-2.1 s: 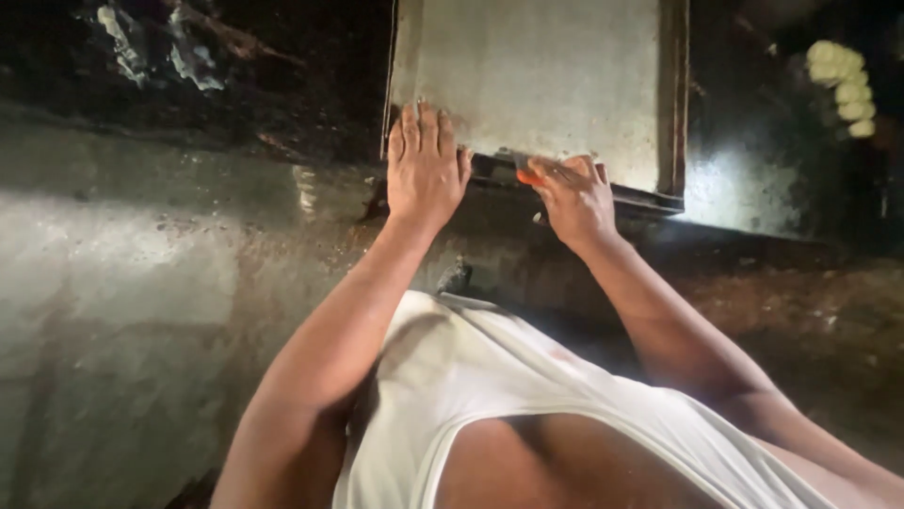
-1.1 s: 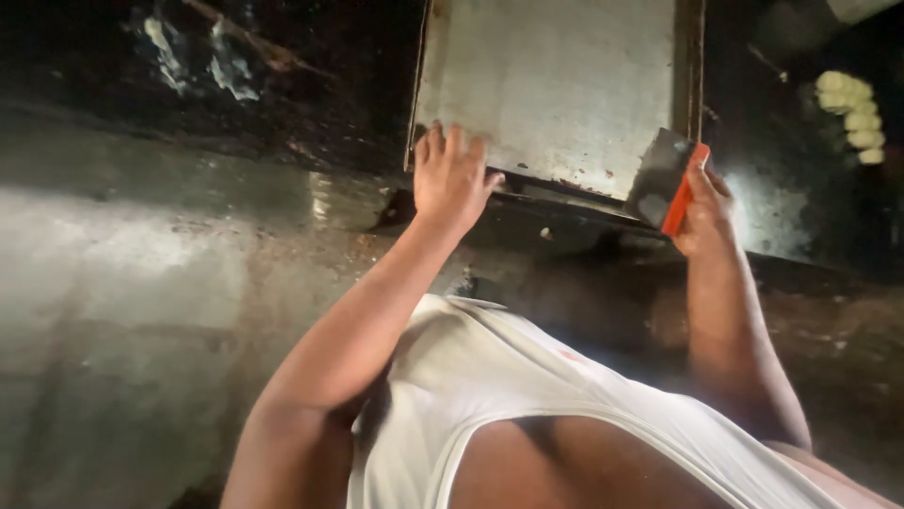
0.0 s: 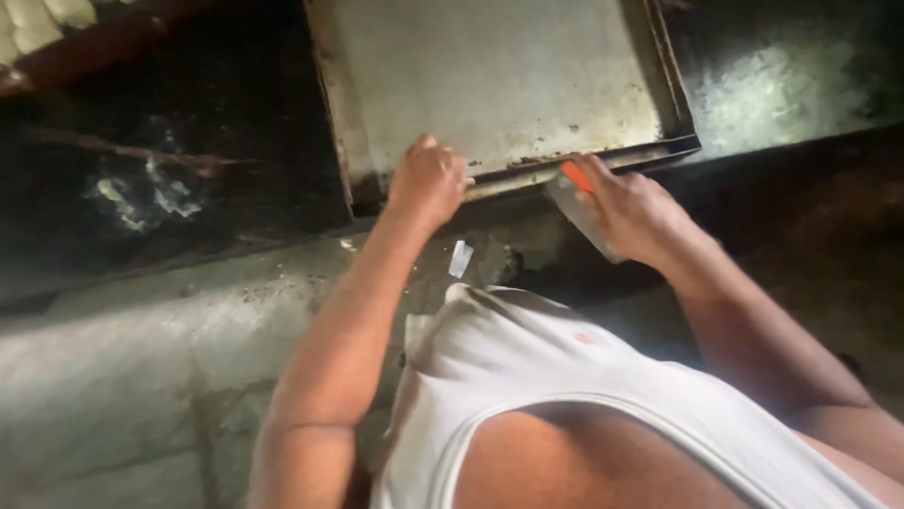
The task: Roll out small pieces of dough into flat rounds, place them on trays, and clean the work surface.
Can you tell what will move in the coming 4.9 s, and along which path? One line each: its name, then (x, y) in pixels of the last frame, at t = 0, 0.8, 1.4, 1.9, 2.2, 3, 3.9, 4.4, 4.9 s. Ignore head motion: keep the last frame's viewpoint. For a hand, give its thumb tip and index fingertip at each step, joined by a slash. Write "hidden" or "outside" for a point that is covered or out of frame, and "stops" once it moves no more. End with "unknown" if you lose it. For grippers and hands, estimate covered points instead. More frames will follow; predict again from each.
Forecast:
metal dough scraper with orange handle: (585, 209) (618, 219) (625, 148) (638, 231) (631, 156) (720, 125) (636, 238) (572, 161) (607, 161)
square metal baking tray: (492, 71) (508, 80) (490, 79) (492, 95) (488, 92) (478, 86) (466, 102) stops
left hand: (467, 182)/(451, 179) (488, 159)/(471, 157) (499, 211)/(488, 205) (501, 209)/(487, 201) (497, 210)/(486, 204) (496, 208)/(484, 200) (511, 222)/(484, 132) (491, 205)/(450, 130) (325, 246)/(284, 222)
right hand: (584, 190)/(585, 153) (669, 209)/(662, 163) (642, 127)/(652, 127) (636, 202)/(649, 209) (626, 165)/(627, 152) (698, 106)/(706, 83) (624, 212)/(610, 177) (542, 154)/(534, 134) (597, 135)/(592, 102)

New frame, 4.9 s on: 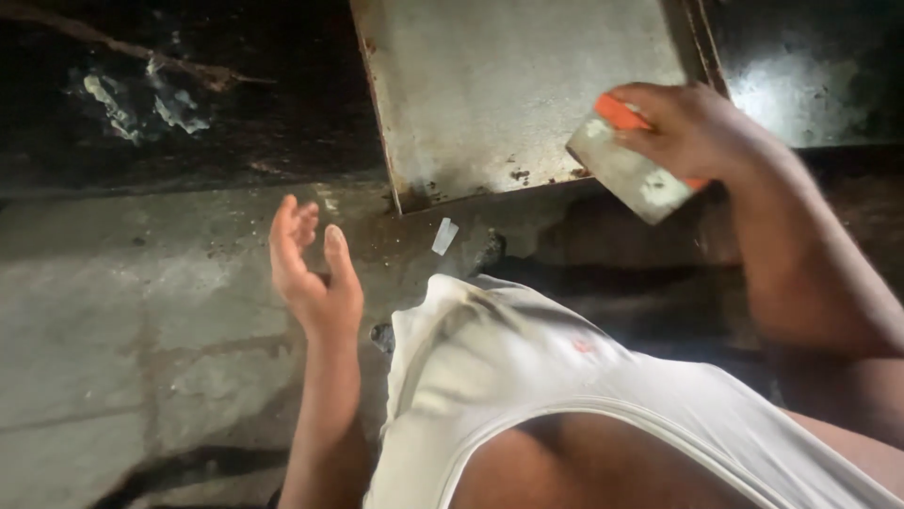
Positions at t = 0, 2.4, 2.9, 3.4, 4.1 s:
metal dough scraper with orange handle: (636, 160) hidden (479, 130) (590, 52) (577, 50)
square metal baking tray: (534, 78) outside outside (270, 293) (318, 356)
left hand: (332, 222)/(290, 192) outside outside (326, 313)/(292, 329) (321, 403)/(311, 408)

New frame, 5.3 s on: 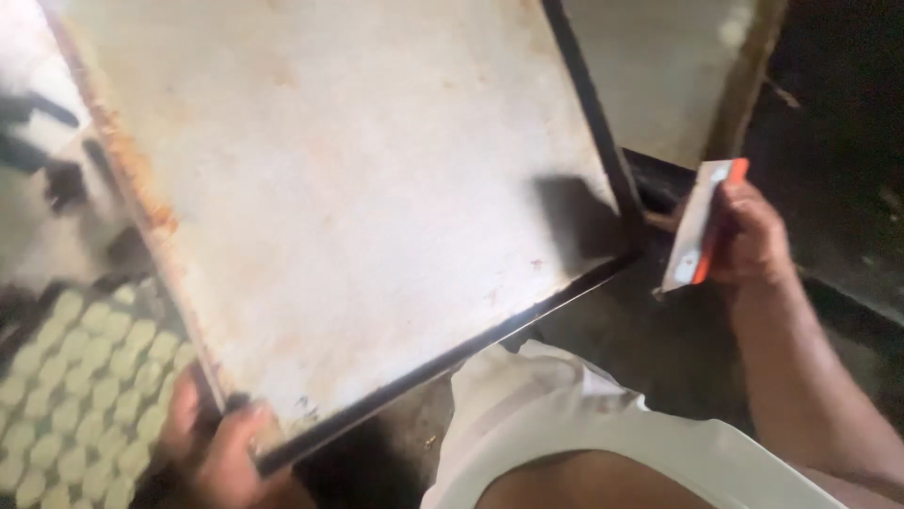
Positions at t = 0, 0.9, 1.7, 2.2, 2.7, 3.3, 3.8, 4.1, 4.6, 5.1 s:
metal dough scraper with orange handle: (702, 226) (834, 226) (884, 257) outside (703, 171) (535, 90) (484, 158) (480, 129) (476, 78) (453, 127)
square metal baking tray: (346, 177) (619, 54) (619, 54) (684, 71) (667, 54) stops
left hand: (256, 412)/(216, 359) (422, 100)/(414, 70) (546, 152)/(542, 88) (553, 130)/(539, 80) (552, 120)/(529, 74) (442, 187)/(405, 150) (415, 165)/(429, 115) (480, 191)/(499, 158) (387, 158)/(418, 133) (373, 129)/(401, 68)
right hand: (727, 203)/(702, 196) (875, 197)/(865, 178) outside outside (726, 150)/(751, 137) (538, 68)/(546, 58) (462, 116)/(452, 109) (470, 85)/(461, 88) (462, 69)/(469, 42) (433, 124)/(416, 104)

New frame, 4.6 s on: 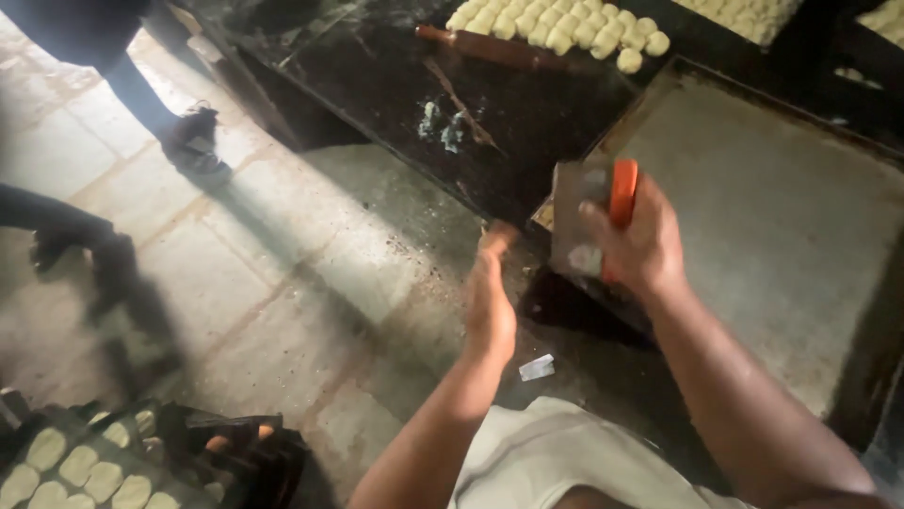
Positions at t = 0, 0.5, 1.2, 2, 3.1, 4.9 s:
metal dough scraper with orange handle: (592, 219) (575, 259) (599, 259) (621, 266) (753, 307) (679, 315)
left hand: (488, 254)/(515, 240) (502, 235)/(534, 191) (519, 240)/(574, 198) (558, 292)/(537, 210) (538, 327)/(510, 291) (622, 344)/(623, 304)
right hand: (583, 208)/(595, 189) (554, 249)/(553, 232) (577, 258)/(583, 235) (607, 257)/(607, 242) (755, 302)/(757, 307) (710, 308)/(695, 315)

